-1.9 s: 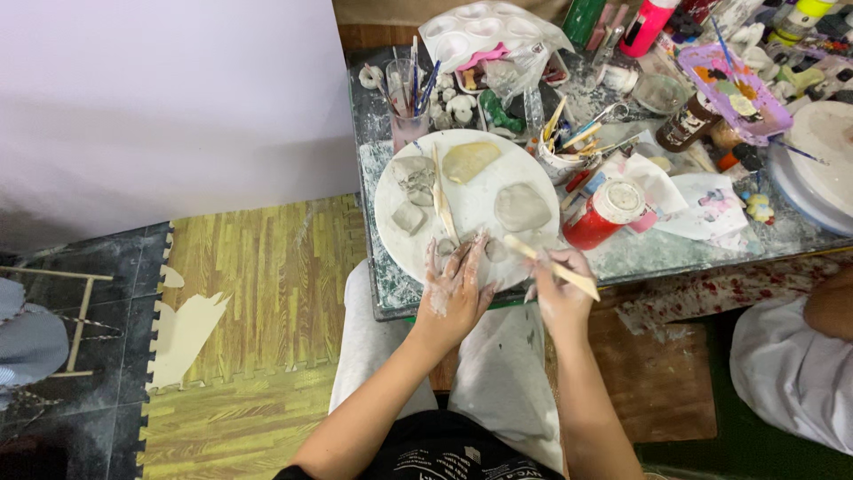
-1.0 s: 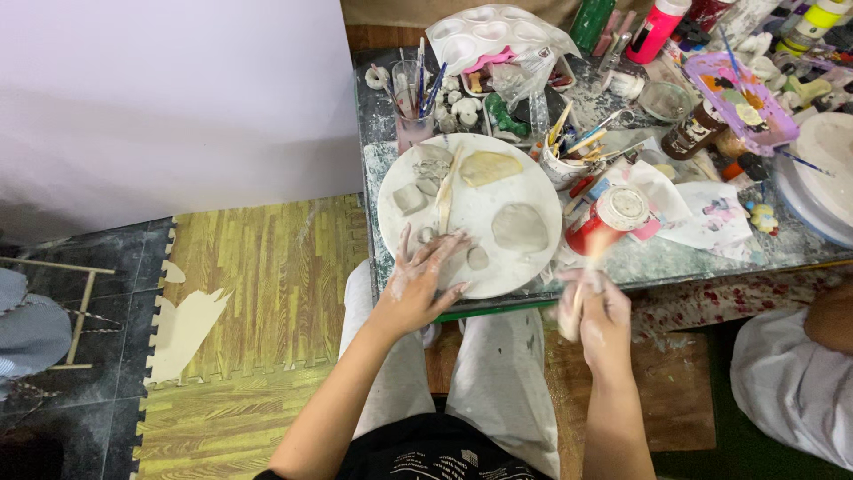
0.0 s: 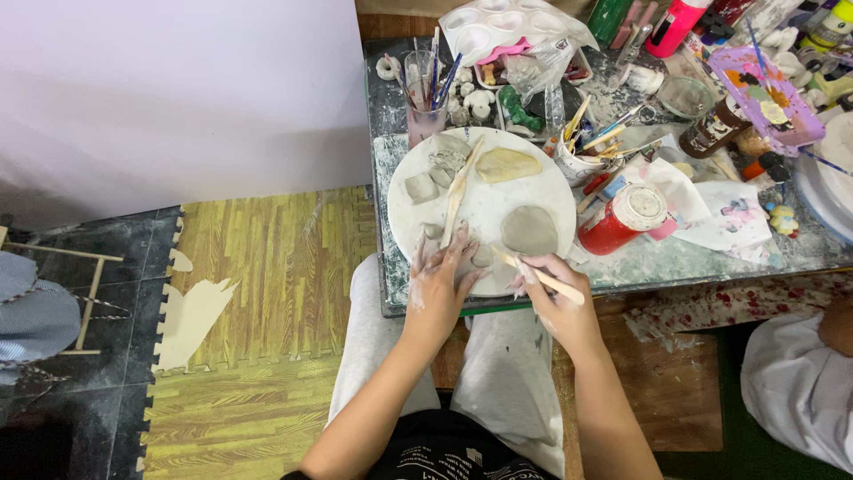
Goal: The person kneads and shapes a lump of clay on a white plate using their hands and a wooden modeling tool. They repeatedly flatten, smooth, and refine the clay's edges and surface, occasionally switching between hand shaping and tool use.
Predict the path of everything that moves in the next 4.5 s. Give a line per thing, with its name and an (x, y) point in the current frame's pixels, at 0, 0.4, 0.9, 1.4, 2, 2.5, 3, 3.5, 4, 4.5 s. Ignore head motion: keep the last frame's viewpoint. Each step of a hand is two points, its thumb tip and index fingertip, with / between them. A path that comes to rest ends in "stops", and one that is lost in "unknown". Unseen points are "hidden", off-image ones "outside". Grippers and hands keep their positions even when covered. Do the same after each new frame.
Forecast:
wooden modeling tool: (541, 277) (539, 276) (535, 277) (537, 283) (541, 281) (535, 278) (528, 283) (532, 307) (558, 249) (537, 245)
left hand: (481, 272)/(464, 225) (481, 267)/(478, 236) (477, 276)/(471, 236) (475, 280)/(452, 238) (478, 286)/(463, 246) (492, 290)/(454, 242) (510, 301)/(470, 243) (486, 302)/(471, 234) (493, 290)/(454, 231) (486, 277)/(459, 225)
right hand: (524, 273)/(518, 265) (519, 274)/(514, 272) (523, 272)/(519, 266) (525, 277)/(521, 273) (529, 277)/(522, 270) (522, 276)/(522, 269) (518, 282)/(517, 272) (521, 309)/(523, 299) (542, 253)/(534, 240) (530, 255)/(517, 244)

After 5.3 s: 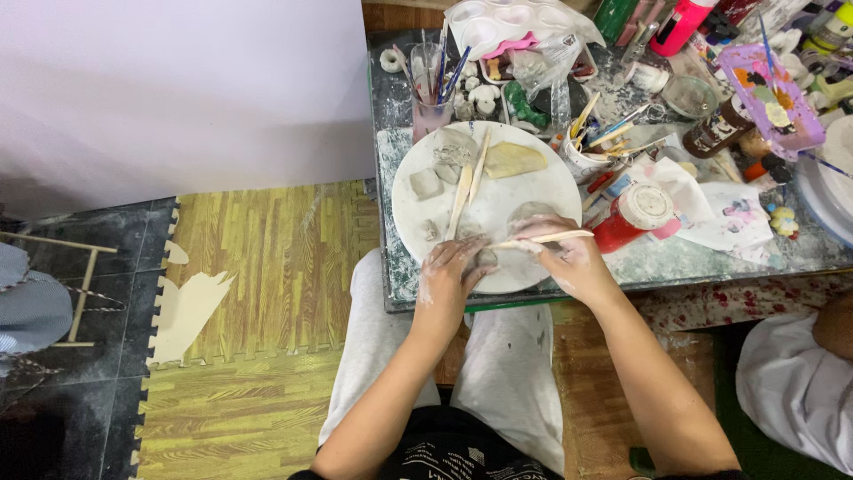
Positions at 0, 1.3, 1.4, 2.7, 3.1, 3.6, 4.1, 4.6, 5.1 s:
wooden modeling tool: (541, 240) (572, 279) (567, 300) (532, 290) (528, 295) (532, 290) (546, 294) (545, 304) (524, 312)
left hand: (490, 270)/(484, 240) (470, 297)/(471, 243) (476, 296)/(484, 238) (450, 309)/(471, 266) (453, 308)/(462, 259) (455, 310)/(463, 261) (455, 309)/(463, 263) (465, 312)/(477, 272) (475, 322)/(482, 276)
right hand: (530, 251)/(518, 240) (552, 280)/(552, 264) (541, 292)/(543, 282) (516, 294)/(511, 285) (515, 299)/(510, 292) (522, 293)/(518, 285) (523, 296)/(521, 288) (530, 297)/(535, 296) (518, 299)/(522, 300)

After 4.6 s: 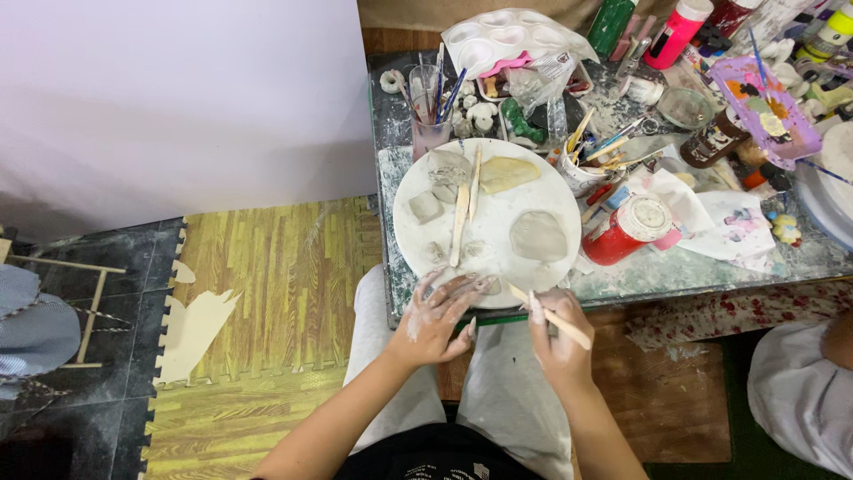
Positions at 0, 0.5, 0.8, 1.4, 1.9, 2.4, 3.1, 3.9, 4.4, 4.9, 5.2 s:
wooden modeling tool: (549, 316) (529, 325) (575, 303) (546, 280) (577, 284) (586, 302) (559, 313) (552, 306) (537, 292) (519, 302) (522, 285)
left hand: (469, 326)/(481, 286) (479, 335)/(485, 289) (472, 319)/(457, 270) (486, 298)/(475, 259) (506, 307)/(498, 264) (499, 299)/(505, 268) (510, 300)/(502, 257) (493, 294)/(487, 244) (483, 303)/(472, 260) (489, 312)/(466, 260) (488, 309)/(458, 258)
right hand: (534, 309)/(538, 308) (522, 312)/(525, 312) (561, 298)/(563, 291) (535, 285)/(529, 272) (566, 283)/(563, 272) (574, 302)/(573, 290) (542, 305)/(542, 299) (536, 303)/(537, 294) (526, 292)/(523, 282) (508, 300)/(507, 291) (511, 284)/(512, 274)

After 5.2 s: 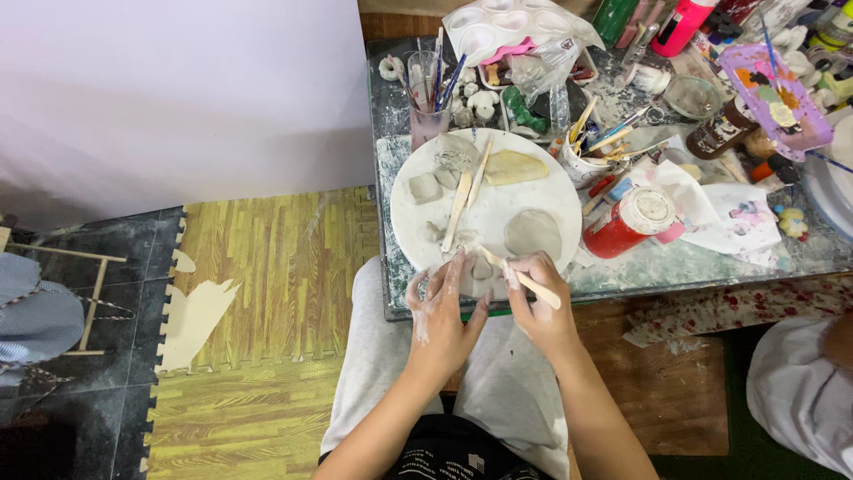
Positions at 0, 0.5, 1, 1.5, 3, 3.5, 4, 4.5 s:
wooden modeling tool: (521, 277) (514, 284) (541, 278) (537, 279) (574, 302) (565, 292) (553, 295) (542, 285)
left hand: (487, 301)/(457, 250) (503, 315)/(458, 255) (490, 301)/(457, 251) (495, 306)/(474, 264) (483, 292)/(464, 244) (480, 284)/(472, 239) (483, 286)/(457, 224) (484, 284)/(451, 227)
right hand: (510, 276)/(511, 266) (505, 284)/(505, 273) (524, 272)/(526, 268) (521, 276)/(527, 268) (572, 301)/(596, 261) (558, 283)/(545, 277) (538, 281)/(539, 290) (527, 278)/(530, 285)

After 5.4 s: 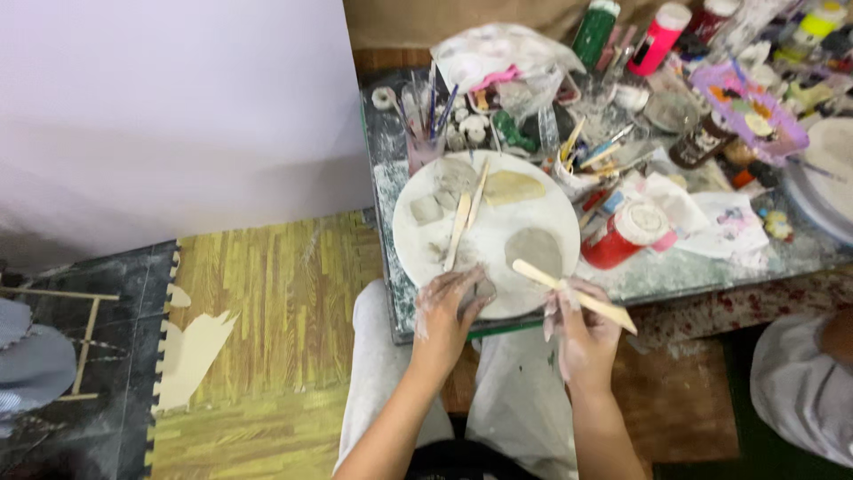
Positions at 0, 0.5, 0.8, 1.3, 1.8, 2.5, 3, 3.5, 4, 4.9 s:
wooden modeling tool: (574, 295) (591, 316) (604, 318) (638, 326) (621, 318) (549, 298) (546, 297) (548, 301) (552, 297) (599, 306)
small gray clay lump: (484, 289) (473, 289) (464, 285) (468, 287) (472, 290) (470, 292) (472, 290) (474, 289) (474, 288) (470, 295)
left hand: (486, 302)/(480, 272) (470, 307)/(466, 272) (481, 294)/(457, 262) (481, 295)/(468, 263) (486, 305)/(473, 266) (478, 303)/(473, 256) (467, 294)/(475, 265) (473, 290)/(475, 273) (468, 290)/(473, 266) (482, 308)/(474, 266)
right hand: (567, 296)/(568, 286) (584, 311)/(582, 294) (598, 309)/(622, 294) (633, 324)/(610, 288) (597, 318)/(604, 287) (527, 300)/(516, 285) (523, 298)/(514, 288) (525, 303)/(516, 292) (531, 300)/(527, 288) (595, 298)/(579, 284)

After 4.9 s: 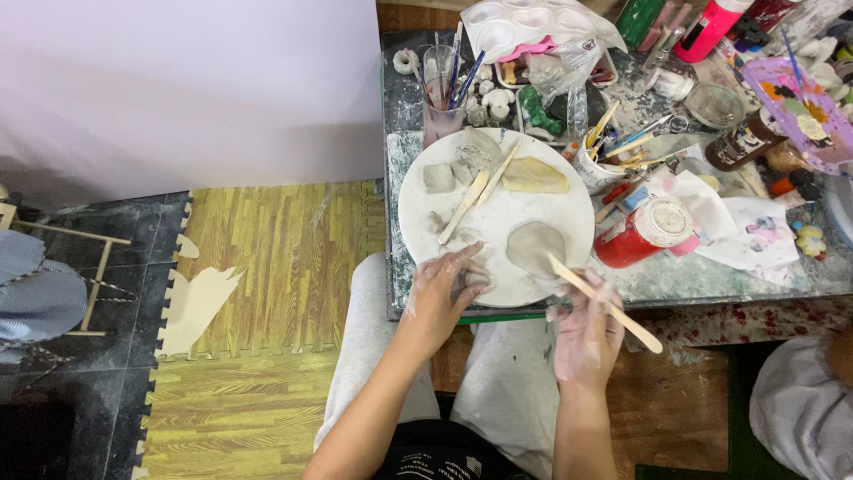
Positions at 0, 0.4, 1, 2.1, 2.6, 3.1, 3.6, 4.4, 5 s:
wooden modeling tool: (605, 303) (645, 315) (579, 261) (546, 280) (534, 287) (537, 291) (535, 300) (550, 298) (555, 292)
small gray clay lump: (473, 277) (492, 234) (494, 208) (523, 253) (511, 258) (509, 265) (509, 272) (513, 279) (516, 283)
left hand: (484, 291)/(481, 248) (516, 241)/(511, 206) (513, 211)/(509, 184) (510, 254)/(512, 240) (498, 256)/(513, 254) (497, 266)/(508, 257) (494, 270)/(512, 264) (506, 275)/(520, 273) (505, 283)/(519, 265)
right hand: (603, 295)/(588, 278) (672, 311)/(626, 285) (569, 268)/(563, 244) (520, 266)/(534, 272) (508, 272)/(525, 281) (515, 276)/(526, 283) (515, 278)/(524, 287) (525, 275)/(535, 291) (532, 270)/(537, 283)

